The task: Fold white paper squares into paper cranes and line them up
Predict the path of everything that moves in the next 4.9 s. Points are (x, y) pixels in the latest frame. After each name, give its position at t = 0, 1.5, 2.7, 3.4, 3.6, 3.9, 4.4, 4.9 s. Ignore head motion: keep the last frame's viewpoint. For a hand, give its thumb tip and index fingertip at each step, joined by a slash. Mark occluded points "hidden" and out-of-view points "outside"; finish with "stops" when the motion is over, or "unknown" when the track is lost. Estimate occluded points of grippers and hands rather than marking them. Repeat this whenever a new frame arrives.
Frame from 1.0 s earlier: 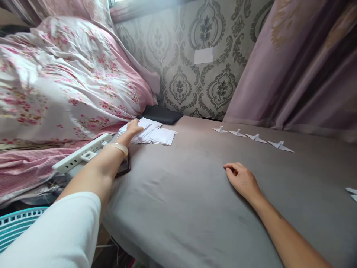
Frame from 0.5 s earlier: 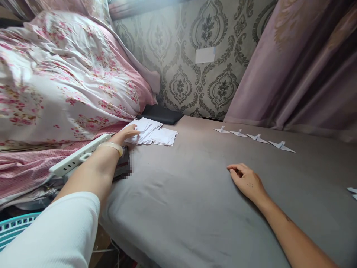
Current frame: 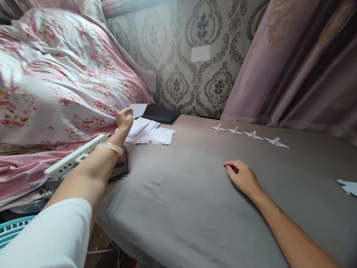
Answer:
white paper square: hidden (219, 162) (221, 169) stops
right hand: (229, 167)/(224, 167) (229, 166)/(227, 164) (235, 183)/(227, 177) (236, 176)/(235, 187) (234, 175)/(235, 185) (233, 175)/(236, 184) stops

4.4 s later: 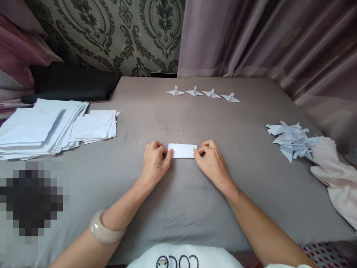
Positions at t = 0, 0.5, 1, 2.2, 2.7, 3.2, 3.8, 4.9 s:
white paper square: (182, 151) (182, 151) (183, 150) (182, 151) (182, 151) (183, 152) (182, 149) (189, 156)
left hand: (172, 150)/(169, 158) (171, 150)/(168, 158) (171, 150)/(168, 158) (175, 169)/(179, 160) (169, 173)/(171, 166) (167, 170)/(168, 170) (184, 157)/(186, 154) (181, 161)/(186, 159)
right hand: (196, 150)/(198, 158) (196, 150)/(199, 157) (196, 150)/(198, 157) (185, 168)/(181, 154) (181, 172)/(180, 157) (200, 165)/(196, 159) (203, 157)/(197, 154) (197, 164)/(189, 160)

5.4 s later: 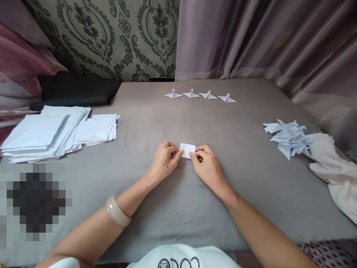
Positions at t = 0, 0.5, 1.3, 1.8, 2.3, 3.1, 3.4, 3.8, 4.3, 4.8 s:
left hand: (183, 151)/(180, 157) (181, 149)/(178, 156) (181, 150)/(178, 156) (183, 151)/(185, 153) (179, 154)/(185, 153) (188, 149)/(186, 145) (189, 148)/(189, 145) (192, 148)/(192, 148) (194, 149)/(193, 152) (196, 147)/(194, 150)
right hand: (192, 153)/(192, 160) (193, 151)/(194, 159) (192, 152)/(195, 158) (191, 152)/(187, 153) (193, 165)/(181, 158) (198, 165)/(190, 166) (201, 162)/(192, 164) (201, 161)/(193, 162) (197, 149)/(196, 150) (198, 148)/(198, 152)

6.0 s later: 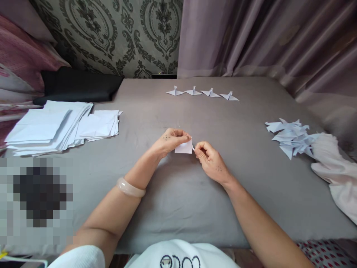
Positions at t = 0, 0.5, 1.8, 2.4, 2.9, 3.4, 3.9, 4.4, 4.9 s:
white paper square: (184, 146) (180, 137) (192, 152) (192, 148) (192, 149) (192, 149) (192, 149) (190, 148) (188, 149)
tiny white paper strip: (194, 148) (201, 163) (212, 110) stops
left hand: (193, 138)/(189, 142) (186, 130)/(183, 131) (187, 155)/(186, 154) (187, 149)/(185, 153) (188, 148)/(183, 153) (188, 148)/(182, 152) (188, 149)/(182, 152) (187, 148)/(181, 147) (181, 150)/(179, 149)
right hand: (196, 149)/(197, 153) (205, 159)/(207, 161) (198, 156)/(196, 156) (198, 150)/(198, 153) (199, 150)/(199, 154) (198, 150)/(199, 153) (201, 151)/(203, 153) (195, 159)/(188, 153) (186, 161)/(185, 153)

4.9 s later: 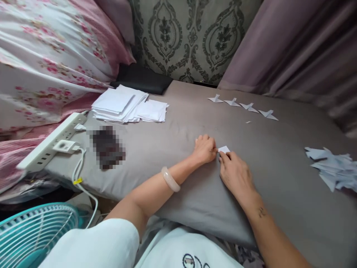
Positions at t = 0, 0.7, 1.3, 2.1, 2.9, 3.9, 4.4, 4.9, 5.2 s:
white paper square: (224, 150) (227, 151) (228, 140) (228, 141) (227, 141) (229, 144) (227, 139) stops
left hand: (216, 149)/(214, 148) (220, 151)/(218, 150) (221, 142)/(221, 142) (226, 141)/(223, 139) (226, 141)/(223, 140) (227, 143)/(226, 145) (226, 141)/(222, 144) (223, 137)/(218, 142) (218, 138)/(212, 135)
right hand: (222, 159)/(220, 153) (234, 162)/(228, 162) (239, 137)/(233, 140) (232, 144)/(231, 136) (233, 142)/(230, 136) (230, 144)/(237, 138) (231, 145)/(234, 143) (232, 146)/(230, 148) (235, 149)/(229, 145)

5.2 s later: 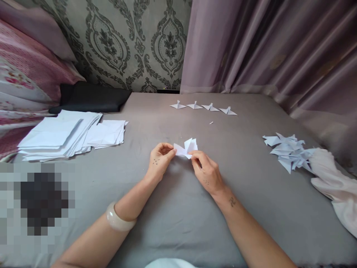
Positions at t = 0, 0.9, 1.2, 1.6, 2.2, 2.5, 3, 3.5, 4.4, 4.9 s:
white paper square: (186, 149) (179, 151) (177, 154) (177, 158) (177, 152) stops
left hand: (177, 150)/(172, 148) (175, 151)/(170, 149) (174, 150)/(165, 143) (168, 154)/(169, 152) (183, 167)/(183, 165) (179, 168)/(181, 170) (182, 170)/(180, 173) (182, 164)/(181, 167) (181, 162)/(180, 164) (180, 161)/(178, 163)
right hand: (195, 159)/(188, 157) (192, 162)/(182, 157) (192, 161)/(183, 161) (191, 162)/(185, 163) (194, 165)/(188, 164) (193, 167)/(190, 168) (197, 166)/(194, 163) (193, 164)/(191, 166) stops

